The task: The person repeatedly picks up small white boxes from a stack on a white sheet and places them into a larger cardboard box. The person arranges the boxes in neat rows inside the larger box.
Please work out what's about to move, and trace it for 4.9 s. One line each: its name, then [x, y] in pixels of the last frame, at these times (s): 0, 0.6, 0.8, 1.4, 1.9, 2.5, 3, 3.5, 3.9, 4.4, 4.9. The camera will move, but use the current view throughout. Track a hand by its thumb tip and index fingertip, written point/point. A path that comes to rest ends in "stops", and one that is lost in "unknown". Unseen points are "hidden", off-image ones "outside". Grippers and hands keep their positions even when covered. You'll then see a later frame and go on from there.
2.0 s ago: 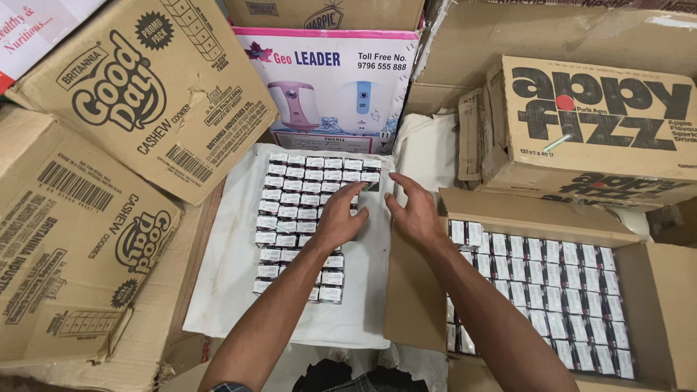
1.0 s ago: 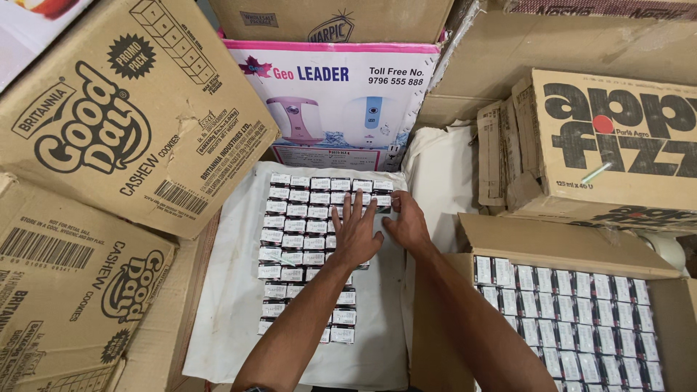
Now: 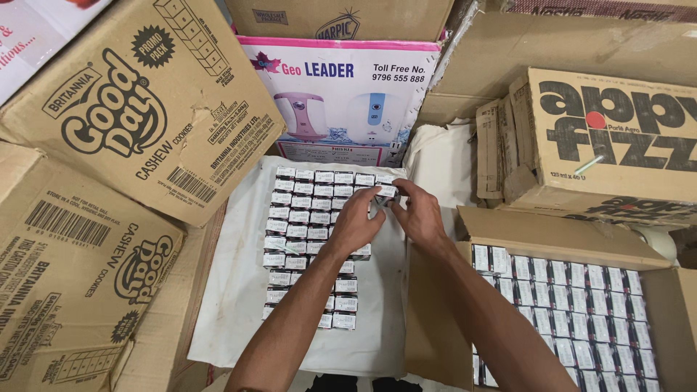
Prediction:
small white-topped drink carton: [386, 194] [433, 232] [463, 253] [532, 305] [513, 313] [493, 290] stops
left hand: [382, 211]/[381, 186] [423, 246]/[433, 222] [455, 270]/[464, 245] [539, 336]/[542, 305] [522, 361]/[521, 330] [519, 360]/[499, 308] [511, 358]/[507, 307] [504, 346]/[504, 298] [492, 331]/[491, 292] [396, 312]/[401, 272] [366, 257]/[368, 226]
right hand: [395, 205]/[394, 180] [442, 252]/[448, 217] [473, 273]/[486, 242] [532, 338]/[547, 297] [520, 347]/[528, 305] [505, 322]/[515, 280] [498, 319]/[510, 285] [501, 320]/[515, 288] [515, 310]/[524, 289] [441, 302]/[450, 264] [399, 234]/[408, 209]

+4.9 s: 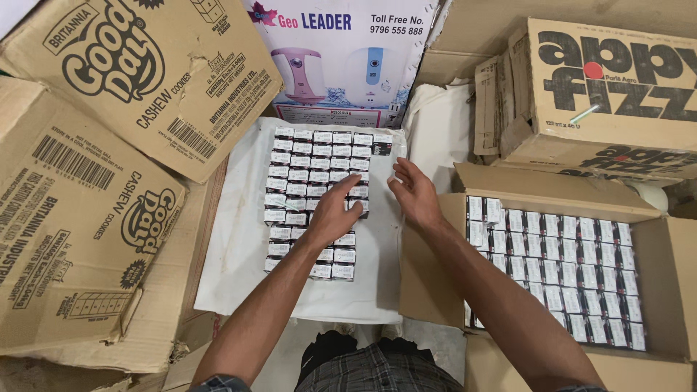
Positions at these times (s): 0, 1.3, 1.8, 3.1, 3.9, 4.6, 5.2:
small white-topped drink carton: [382, 143] [381, 139] [391, 147] [510, 229] [495, 238] [494, 231] [490, 231]
left hand: [358, 204]/[361, 175] [370, 158]/[374, 132] [381, 150]/[383, 122] [504, 263]/[515, 239] [501, 278]/[507, 254] [501, 280]/[510, 249] [506, 276]/[508, 249]
right hand: [390, 180]/[399, 158] [386, 145]/[390, 130] [400, 139]/[407, 122] [515, 263]/[531, 226] [510, 263]/[517, 231] [507, 257]/[516, 230] [502, 256]/[506, 238]

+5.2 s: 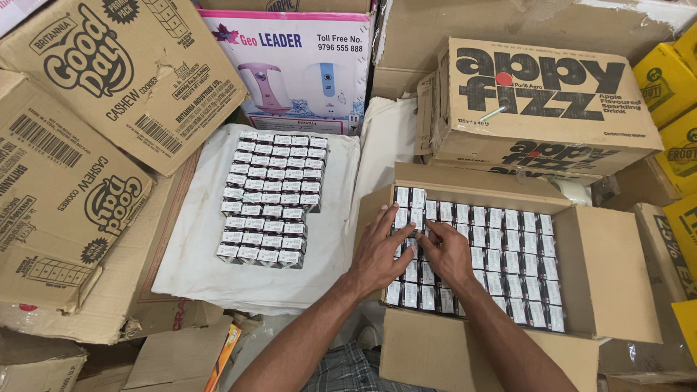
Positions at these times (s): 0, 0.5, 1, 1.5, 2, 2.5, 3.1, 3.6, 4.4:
small white-topped drink carton: [289, 258] [289, 258] [289, 258] [289, 258] [289, 259] [288, 268] [290, 237] [333, 218] [449, 202]
left hand: [411, 248]/[415, 226] [397, 239]/[407, 217] [339, 218]/[348, 189] [275, 230]/[282, 207] [271, 269]/[274, 254] [270, 277]/[274, 261] [272, 249]/[276, 230] [315, 231]/[317, 215] [439, 215]/[438, 197]
right hand: [420, 238]/[425, 223] [434, 236]/[434, 214] [383, 214]/[389, 187] [302, 239]/[303, 211] [285, 266]/[285, 251] [280, 278]/[280, 261] [279, 249]/[283, 228] [329, 234]/[336, 209] [439, 221]/[458, 188]

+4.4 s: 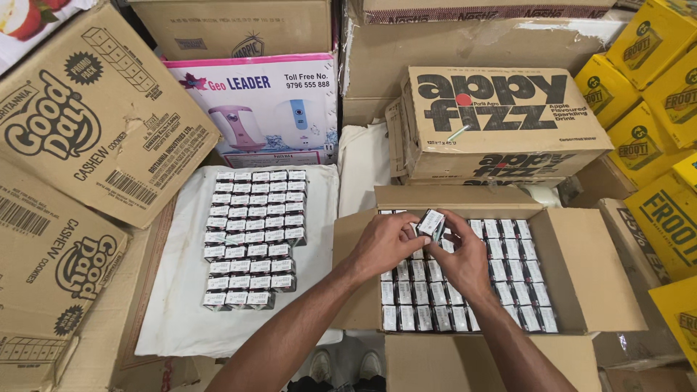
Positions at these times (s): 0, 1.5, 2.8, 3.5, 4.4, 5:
small white-topped drink carton: [431, 224] [419, 221] hidden [415, 223] stops
small white-topped drink carton: [282, 282] [282, 282] [282, 282] [282, 282] [278, 293] [284, 263]
left hand: [424, 241]/[420, 222] [425, 255]/[422, 219] [335, 255]/[329, 221] [261, 292]/[265, 283] [262, 303]/[264, 286] [269, 277]/[265, 260]
right hand: [425, 245]/[438, 211] [421, 235]/[429, 212] [381, 233]/[384, 208] [283, 287]/[281, 269] [274, 310]/[277, 299] [266, 290]/[282, 267]

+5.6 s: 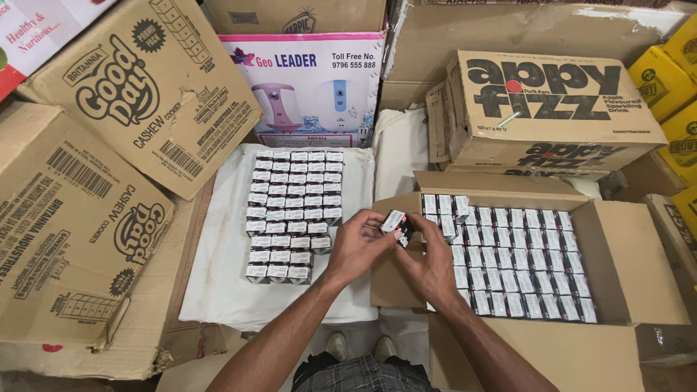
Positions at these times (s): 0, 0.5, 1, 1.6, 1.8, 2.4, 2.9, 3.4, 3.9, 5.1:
small white-topped drink carton: [395, 223] [459, 222] [474, 231] [468, 225] stops
small white-topped drink carton: [320, 244] [320, 244] [320, 244] [320, 244] [320, 244] [320, 244] [320, 244] [320, 244] [318, 245] [326, 217]
left hand: [397, 234]/[384, 220] [460, 233]/[454, 217] [486, 248]/[479, 232] [484, 247]/[475, 234] [481, 248]/[473, 233] [450, 246]/[454, 218] [366, 246]/[369, 223] [306, 247]/[312, 228] [307, 253]/[309, 237] [321, 223]/[320, 207]
right hand: [394, 246]/[409, 215] [461, 245]/[477, 212] [480, 246]/[483, 215] [472, 238]/[479, 210] [472, 239]/[478, 210] [466, 237]/[477, 203] [396, 239]/[394, 210] [340, 246]/[334, 221] [324, 252]/[319, 230] [330, 221]/[328, 200]

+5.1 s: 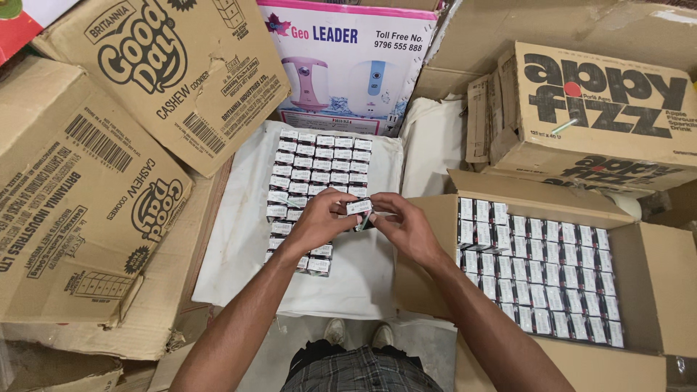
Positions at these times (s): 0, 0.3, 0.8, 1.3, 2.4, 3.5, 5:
small white-topped drink carton: [359, 210] [389, 206] [452, 206] [516, 219] [523, 215] [517, 216] [517, 216]
left hand: [359, 220]/[357, 201] [388, 216]/[387, 196] [464, 219]/[455, 200] [518, 237]/[527, 202] [530, 228]/[529, 203] [505, 225]/[517, 189] [331, 227]/[333, 213]
right hand: [370, 218]/[369, 195] [397, 226]/[410, 187] [454, 230]/[476, 193] [526, 242]/[540, 207] [530, 231]/[550, 202] [551, 221]/[557, 198] [351, 233]/[350, 208]

